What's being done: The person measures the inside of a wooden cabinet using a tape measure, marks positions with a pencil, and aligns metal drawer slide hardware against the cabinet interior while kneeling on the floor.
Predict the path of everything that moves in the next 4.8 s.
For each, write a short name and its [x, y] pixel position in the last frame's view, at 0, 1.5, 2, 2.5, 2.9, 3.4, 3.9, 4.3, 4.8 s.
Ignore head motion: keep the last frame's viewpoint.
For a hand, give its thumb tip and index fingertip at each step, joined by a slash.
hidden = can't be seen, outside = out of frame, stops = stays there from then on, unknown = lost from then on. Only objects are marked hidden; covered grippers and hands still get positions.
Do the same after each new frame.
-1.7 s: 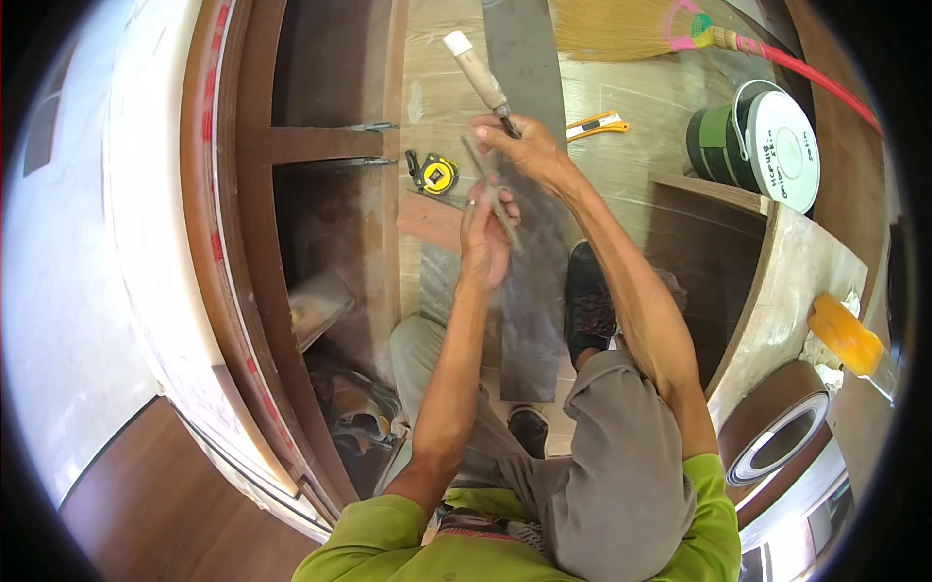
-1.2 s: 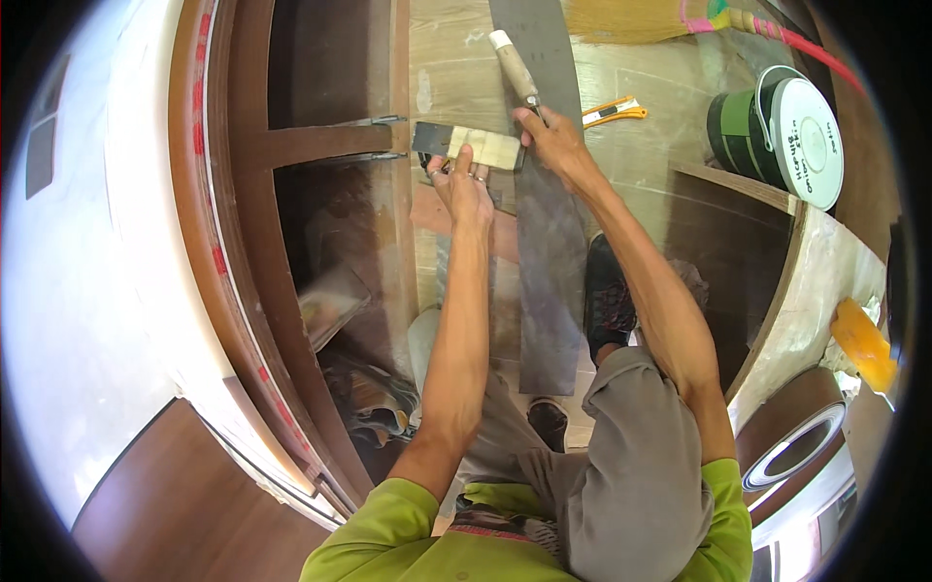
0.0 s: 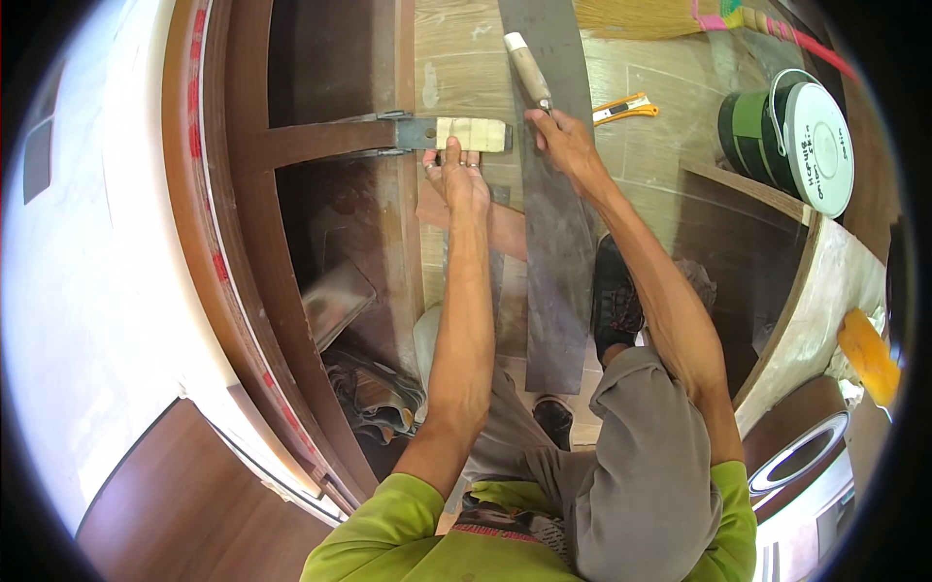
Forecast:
flat metal blade wrapped in cream tape: [456, 134] [466, 130] [465, 129] [465, 128] [477, 138] [497, 208] [489, 229] [530, 260] [524, 283]
metal file with wooden handle: [549, 113] [548, 111] [548, 113] [548, 114] [584, 93] [647, 101] [649, 122] stops
left hand: [454, 138]/[433, 142] [449, 144]/[435, 141] [449, 142]/[434, 137] [449, 141]/[437, 136] [469, 153]/[454, 148] [495, 225]/[479, 214] [493, 240]/[485, 225] [518, 261]/[516, 242] [509, 257]/[511, 245]
right hand: [535, 113]/[536, 134] [533, 90]/[534, 118] [535, 91]/[532, 118] [534, 94]/[535, 125] [572, 85]/[577, 88] [644, 104]/[648, 88] [777, 96]/[730, 59] [630, 23]/[587, 32] outside

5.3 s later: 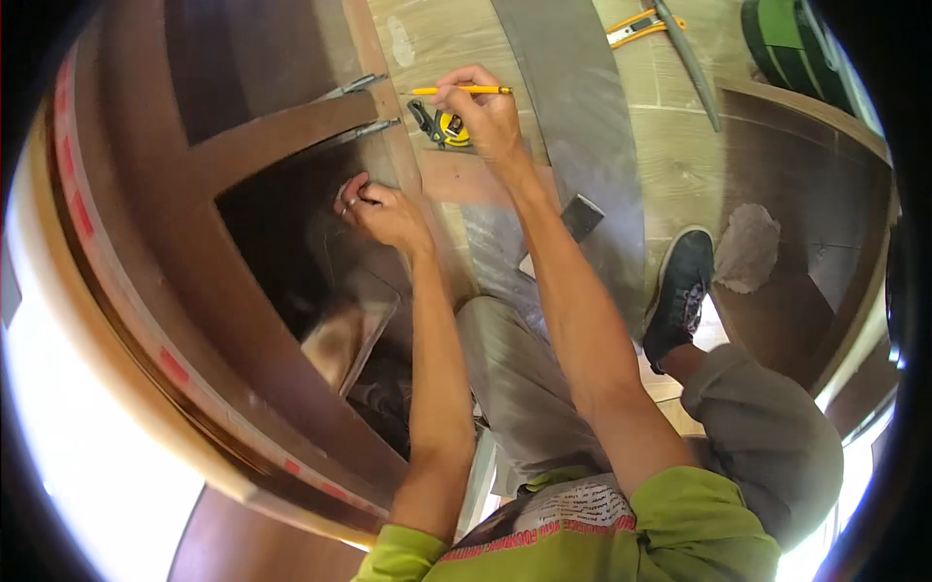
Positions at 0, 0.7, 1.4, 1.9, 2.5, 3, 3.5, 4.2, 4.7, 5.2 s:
yellow pencil: [460, 90] [434, 81] [422, 88] [421, 89] [421, 89] [422, 89] [425, 91] [427, 107] stops
right hand: [444, 88]/[443, 86] [428, 87]/[419, 81] [420, 96]/[405, 89] [418, 97]/[405, 91] [418, 97]/[406, 91] [419, 97]/[406, 92] [421, 100]/[411, 96] [427, 113]/[412, 110] stops

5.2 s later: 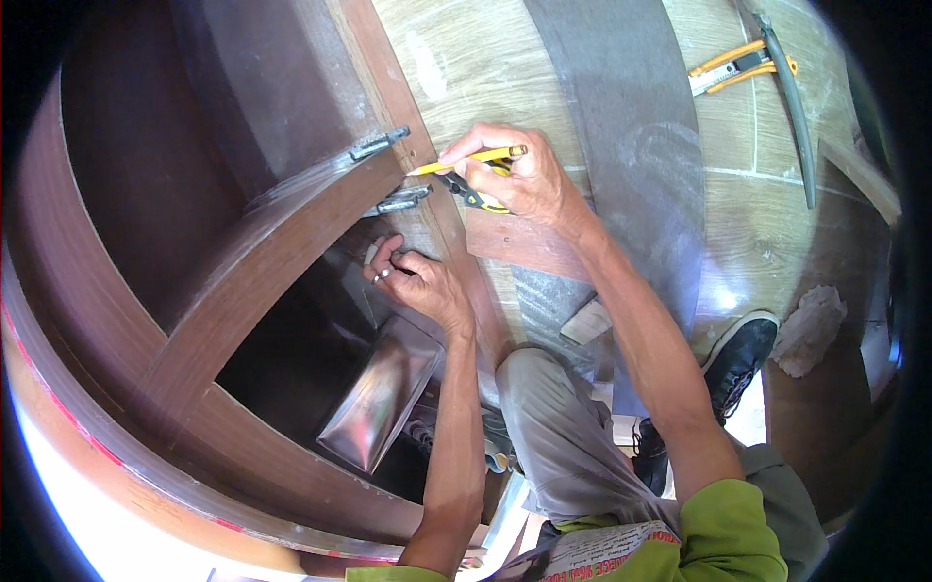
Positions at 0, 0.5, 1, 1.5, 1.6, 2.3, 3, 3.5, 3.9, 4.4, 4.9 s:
yellow pencil: [467, 160] [463, 145] [459, 142] [458, 143] [458, 144] [459, 141] [468, 159] [463, 158] [485, 148] [669, 144] [753, 282]
left hand: [401, 258]/[401, 244] [400, 258]/[402, 242] [402, 259]/[402, 242] [401, 258]/[402, 243] [401, 258]/[403, 243] [402, 258]/[403, 242] [401, 257]/[404, 242] [400, 258]/[402, 242] [405, 254]/[404, 239] [407, 246]/[402, 233] [498, 279]/[493, 263]
right hand: [467, 170]/[449, 166] [459, 155]/[443, 144] [455, 152]/[438, 140] [456, 151]/[439, 143] [456, 153]/[440, 144] [457, 154]/[442, 147] [467, 165]/[452, 164] [463, 166]/[448, 164] [487, 139]/[475, 145] [688, 118]/[697, 116] [752, 161]/[756, 136]

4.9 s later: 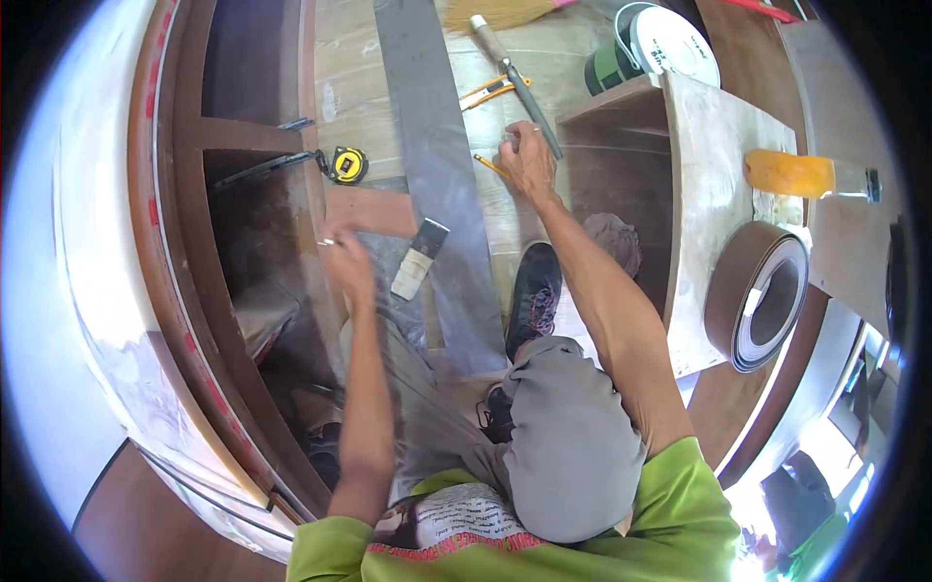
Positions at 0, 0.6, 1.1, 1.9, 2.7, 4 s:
flat metal blade wrapped in cream tape: [419, 259] [417, 269] [376, 143] [353, 136] stops
left hand: [343, 233]/[342, 226] [418, 271]/[407, 266] [371, 149]/[360, 148] [347, 144]/[338, 144] stops
right hand: [508, 143]/[513, 132] [518, 114]/[533, 91] stops

